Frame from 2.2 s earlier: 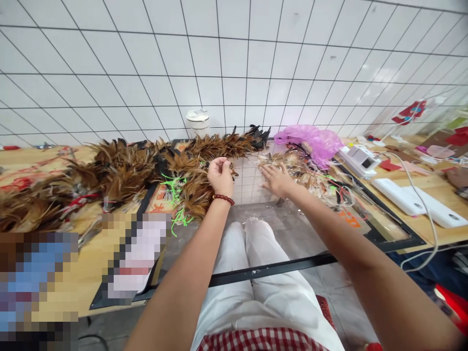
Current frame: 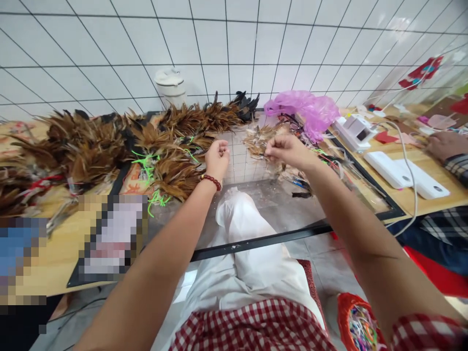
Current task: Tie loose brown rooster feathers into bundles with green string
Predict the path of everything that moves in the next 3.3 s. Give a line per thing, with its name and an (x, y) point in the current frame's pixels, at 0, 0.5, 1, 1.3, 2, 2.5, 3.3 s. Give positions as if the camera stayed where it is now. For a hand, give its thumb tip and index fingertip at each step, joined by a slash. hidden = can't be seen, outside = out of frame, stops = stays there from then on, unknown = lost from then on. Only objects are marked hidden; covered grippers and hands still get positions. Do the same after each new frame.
small bunch of brown feathers: (225, 151) (250, 158) (224, 157) (237, 168) (245, 169) (240, 172) (239, 173)
left hand: (234, 154)/(233, 148) (249, 153)/(245, 155) (221, 145)/(220, 146) (236, 153)/(231, 149) (243, 154)/(243, 154) (237, 153)/(235, 154) (239, 155)/(238, 156)
right hand: (264, 154)/(268, 157) (259, 137)/(263, 140) (270, 159)/(265, 156) (269, 148)/(269, 149) (249, 154)/(253, 154) (292, 157)/(282, 151) (298, 155)/(296, 155)

